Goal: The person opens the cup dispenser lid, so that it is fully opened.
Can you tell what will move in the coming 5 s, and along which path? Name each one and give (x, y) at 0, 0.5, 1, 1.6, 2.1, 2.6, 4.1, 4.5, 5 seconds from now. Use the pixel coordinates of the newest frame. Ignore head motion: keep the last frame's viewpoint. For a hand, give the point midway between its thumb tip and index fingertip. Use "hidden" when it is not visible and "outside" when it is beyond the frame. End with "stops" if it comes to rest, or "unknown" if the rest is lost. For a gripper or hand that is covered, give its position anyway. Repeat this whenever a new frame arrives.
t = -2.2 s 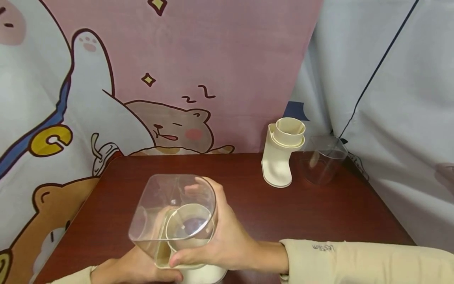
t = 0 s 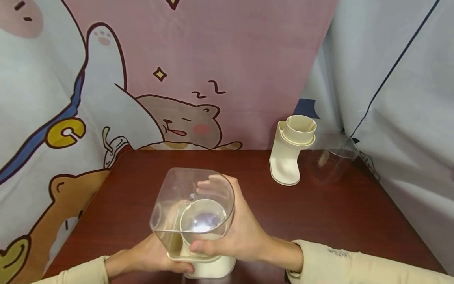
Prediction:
clear plastic dispenser lid: (193, 210) (196, 212) (194, 219) (194, 211) (197, 216) (195, 211) (224, 132) (232, 140) (248, 142)
left hand: (199, 238) (204, 249) (202, 251) (201, 238) (204, 248) (202, 237) stops
right hand: (205, 212) (208, 218) (206, 226) (207, 212) (210, 220) (210, 210) (234, 118) (238, 126) (255, 128)

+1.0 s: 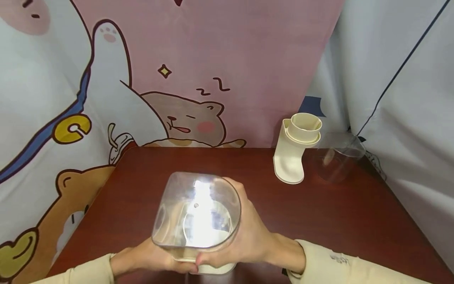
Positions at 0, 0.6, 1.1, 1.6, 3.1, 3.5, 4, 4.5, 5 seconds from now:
clear plastic dispenser lid: (197, 215) (197, 207) (200, 212) (198, 208) (228, 129) (236, 138) (252, 140) (254, 151) (250, 153)
left hand: (205, 248) (204, 235) (207, 245) (205, 234) stops
right hand: (210, 223) (210, 209) (214, 217) (213, 207) (238, 116) (242, 124) (259, 126) (260, 141) (255, 146)

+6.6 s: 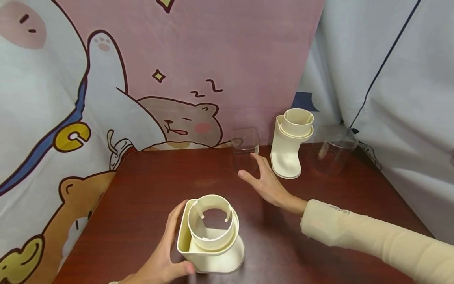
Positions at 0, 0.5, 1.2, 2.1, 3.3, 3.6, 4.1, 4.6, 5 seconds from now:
cream cup dispenser stand: (211, 236) (211, 237) (214, 238) (218, 234) (216, 234) (217, 231) (214, 210) (212, 186) (210, 168)
left hand: (192, 232) (176, 225) (183, 236) (206, 189) (210, 187) (209, 185) (207, 169) (206, 150) (203, 135)
right hand: (250, 163) (231, 170) (206, 185) (231, 192) (234, 196) (235, 192) (231, 174) (228, 150) (224, 135)

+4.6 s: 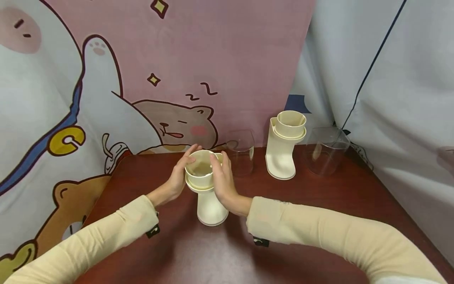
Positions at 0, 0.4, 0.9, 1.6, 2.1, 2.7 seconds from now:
cream cup dispenser stand: (207, 188) (205, 170) (204, 157) (202, 151) stops
left hand: (201, 152) (198, 138) (197, 126) (198, 121) (200, 122) (180, 128)
right hand: (222, 152) (219, 137) (218, 125) (218, 119) (217, 117) (221, 122)

